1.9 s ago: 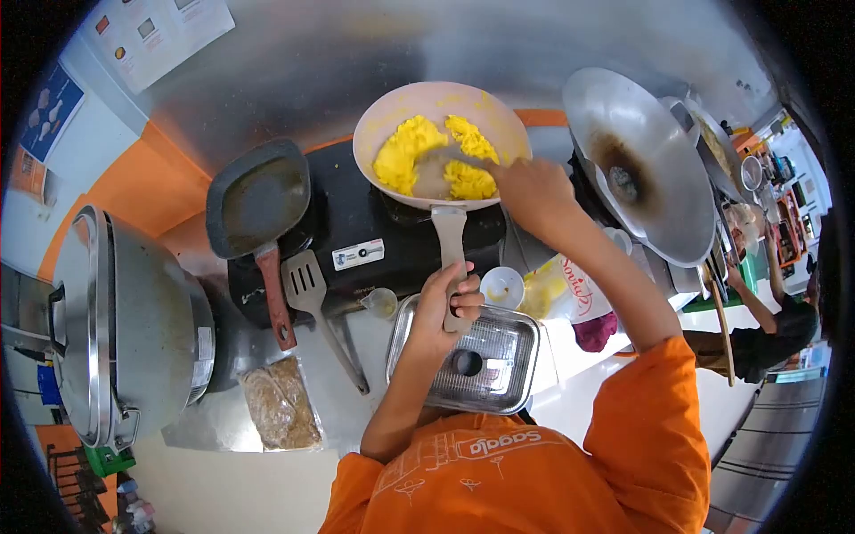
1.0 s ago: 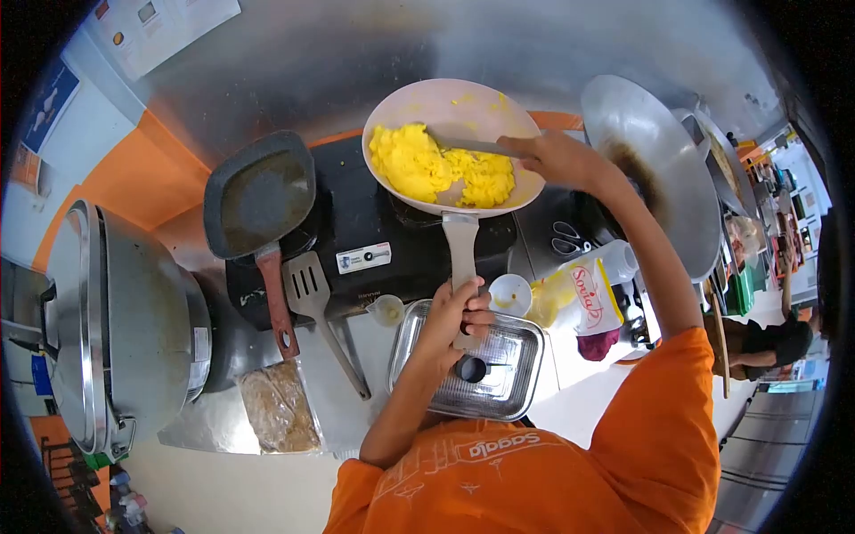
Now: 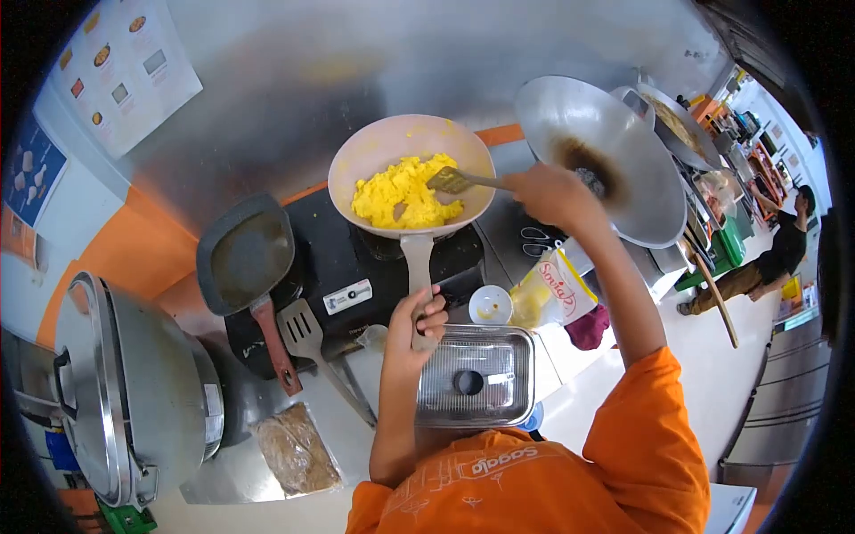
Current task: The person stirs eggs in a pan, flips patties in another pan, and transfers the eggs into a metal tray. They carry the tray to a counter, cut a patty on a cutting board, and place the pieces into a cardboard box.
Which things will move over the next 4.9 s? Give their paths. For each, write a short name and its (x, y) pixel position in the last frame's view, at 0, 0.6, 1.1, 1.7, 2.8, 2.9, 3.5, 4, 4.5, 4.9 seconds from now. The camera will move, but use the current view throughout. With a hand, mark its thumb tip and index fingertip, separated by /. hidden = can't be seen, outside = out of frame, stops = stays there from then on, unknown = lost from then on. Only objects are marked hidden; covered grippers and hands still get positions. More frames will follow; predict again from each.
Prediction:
pale pink frying pan: (412, 175) (414, 174) (423, 176) (425, 175) (411, 176) (406, 178) (400, 180) (395, 178) (401, 180) (404, 180)
gray slotted spatula: (486, 182) (464, 187) (456, 226) (466, 173) (421, 182) (437, 173) (446, 152) (435, 158) (446, 207) (450, 185)
yellow scrambled eggs: (403, 194) (402, 191) (403, 197) (404, 191) (384, 185) (384, 184) (388, 178) (382, 185) (389, 210) (392, 198)
left hand: (422, 291)/(437, 290) (427, 294)/(429, 291) (427, 297)/(429, 296) (427, 295)/(447, 285) stops
right hand: (526, 191)/(516, 187) (484, 191)/(493, 199) (505, 251)/(484, 225) (492, 192)/(487, 185) (449, 203)/(447, 200) (467, 194)/(461, 186) (489, 161)/(475, 153) (460, 158)/(451, 150) (523, 235)/(489, 208) (500, 209)/(471, 185)

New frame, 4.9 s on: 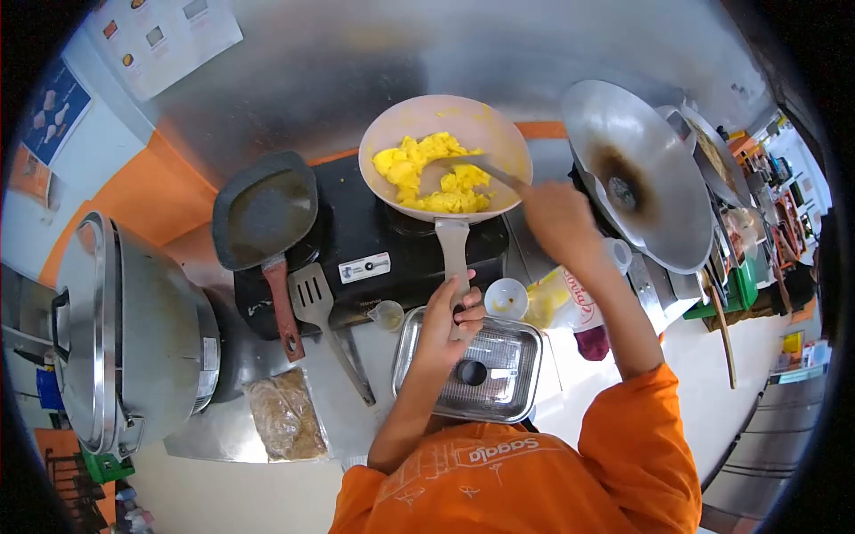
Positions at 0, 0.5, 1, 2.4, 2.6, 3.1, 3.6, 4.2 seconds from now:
pale pink frying pan: (445, 158) (445, 159) (449, 157) (471, 161) (464, 159) (455, 155) (445, 157) (440, 157)
gray slotted spatula: (492, 171) (506, 180) (530, 142) hidden hidden (520, 177) (466, 169) (514, 170)
yellow scrambled eggs: (430, 174) (429, 169) (441, 160) (476, 185) (487, 187) (440, 168) (428, 147) (428, 154)
right hand: (539, 204)/(513, 174) (547, 212)/(544, 204) (557, 163)/(553, 157) (493, 224)/(489, 209) (529, 198)/(526, 185) (548, 168)/(565, 172) (496, 181)/(498, 190) (542, 190)/(532, 185)

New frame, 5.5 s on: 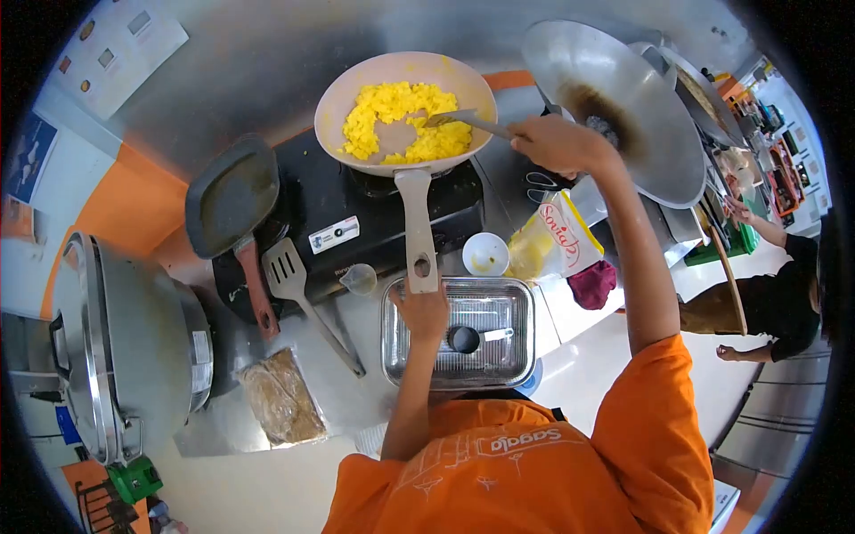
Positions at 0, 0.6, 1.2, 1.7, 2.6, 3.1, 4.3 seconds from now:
gray slotted spatula: (486, 127) (431, 112) (454, 86) (440, 128) (466, 101) (440, 77) (495, 132)
yellow scrambled eggs: (403, 119) (400, 122) (396, 125) (394, 125) (400, 114) (404, 108) (432, 121)
left hand: (443, 283)/(436, 270) (405, 316)/(407, 306) (428, 232)/(434, 217) (425, 231)/(432, 212) (413, 229)/(447, 214) (413, 230)/(445, 214) (444, 239)/(441, 250)
right hand: (517, 149)/(522, 154) (447, 130)/(440, 121) (480, 85)/(490, 89) (493, 146)/(478, 124) (503, 121)/(496, 116) (472, 92)/(466, 87) (535, 148)/(533, 149)

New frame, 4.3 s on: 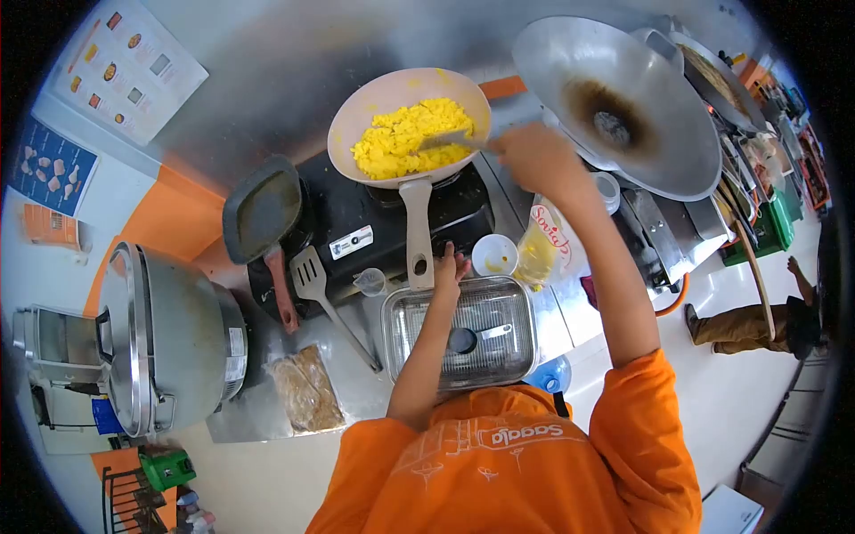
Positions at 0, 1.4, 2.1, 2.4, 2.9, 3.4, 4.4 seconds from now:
pale pink frying pan: (410, 128) (410, 128) (393, 128) (390, 129) (407, 129) stops
gray slotted spatula: (470, 142) (455, 117) (460, 145) (385, 137) (454, 111) (465, 133) (479, 127)
yellow scrambled eggs: (410, 139) (394, 133) (362, 138) (350, 130) (365, 131) (378, 133) (415, 120)
left hand: (451, 244)/(450, 254) (457, 244)/(449, 251) (422, 242)/(427, 234) (419, 244)/(422, 238) (411, 254)/(424, 249) (449, 253)/(442, 258) (402, 242)/(430, 245)
right hand: (508, 153)/(510, 153) (488, 128)/(475, 118) (477, 141)/(500, 144) (406, 148)/(410, 153) (478, 117)/(469, 136) (486, 135)/(476, 133) (515, 170)/(509, 154)

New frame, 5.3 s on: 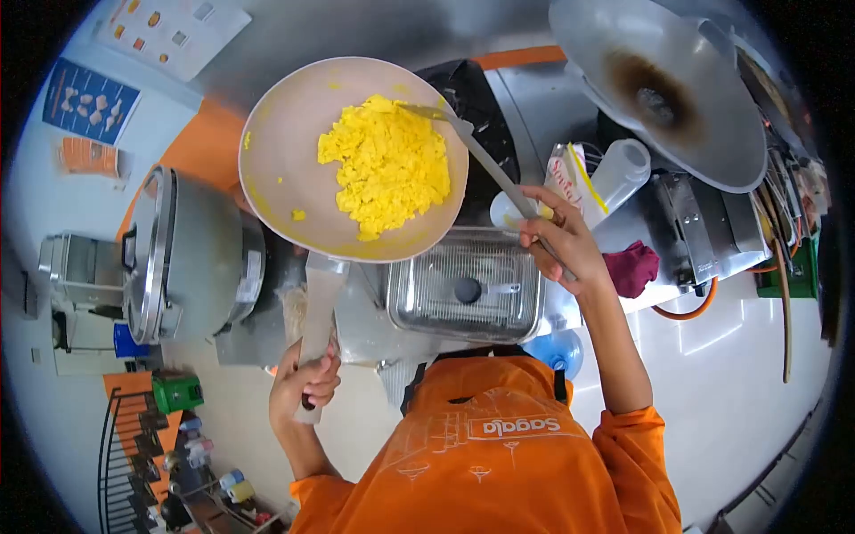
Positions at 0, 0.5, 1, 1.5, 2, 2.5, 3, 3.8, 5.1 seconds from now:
pale pink frying pan: (354, 160) (372, 251) (386, 247) (389, 241) (397, 243) (402, 241) (396, 227) (337, 105) (418, 67)
gray slotted spatula: (493, 170) (497, 276) (489, 278) (419, 315) (438, 309) (466, 288) (463, 295) (476, 168) (439, 82)
yellow scrambled eggs: (386, 166) (403, 279) (397, 283) (426, 275) (434, 272) stops
left hand: (328, 361)/(327, 355) (347, 426)/(342, 419) (326, 414)/(323, 403) (315, 400)/(312, 387) (311, 395)/(307, 383) (316, 401)/(312, 388) (327, 406)/(318, 391) (324, 301)/(337, 290) (395, 151)/(408, 150)
right hand: (527, 226)/(518, 196) (518, 330)/(513, 301) (506, 346)/(502, 307) (471, 360)/(448, 326) (466, 355)/(454, 321) (489, 331)/(484, 301) (491, 340)/(485, 310) (510, 249)/(523, 221) (481, 202)/(492, 201)

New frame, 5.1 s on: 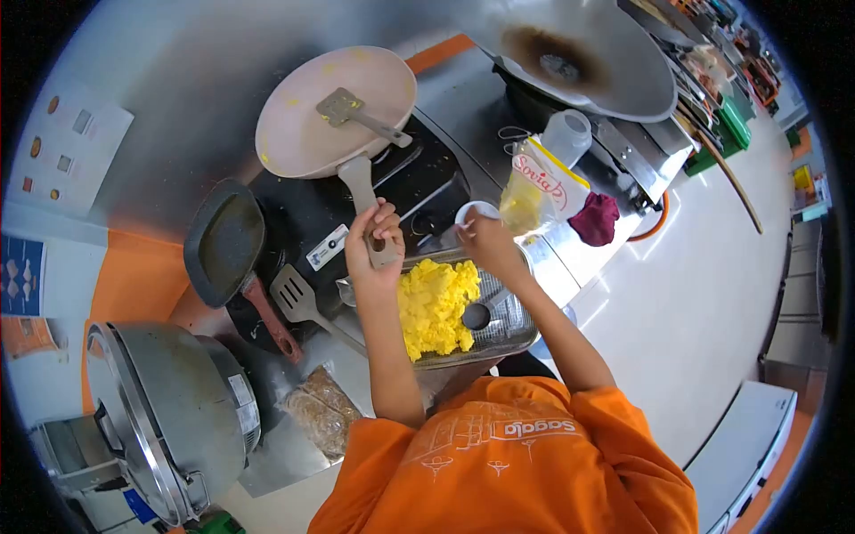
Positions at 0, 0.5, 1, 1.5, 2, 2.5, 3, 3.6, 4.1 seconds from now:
yellow scrambled eggs: (437, 307) (437, 307) (439, 305) (489, 323) (645, 374) (734, 294) (785, 230) (803, 192) (796, 163)
metal tray with mesh basket: (462, 306) (462, 306) (462, 308) (512, 325) (663, 372) (742, 302) (790, 239) (806, 199) (799, 169)
black measuring scoop: (476, 316) (476, 316) (480, 319) (526, 340) (674, 386) (752, 325) (798, 256) (811, 211) (804, 179)
left hand: (368, 210)/(380, 203) (358, 241)/(393, 228) (421, 338)/(387, 328) (446, 337)/(437, 337) (608, 381)/(617, 376) (708, 282)/(714, 284) (773, 218)/(774, 219) (801, 175)/(800, 174) (790, 146)/(791, 148)
right hand: (462, 227)/(470, 221) (441, 235)/(457, 227) (527, 312)/(536, 296) (569, 342)/(576, 314) (702, 384)/(696, 359) (770, 325)/(766, 309) (809, 255)/(803, 247) (814, 211)/(809, 209) (808, 191)/(806, 187)

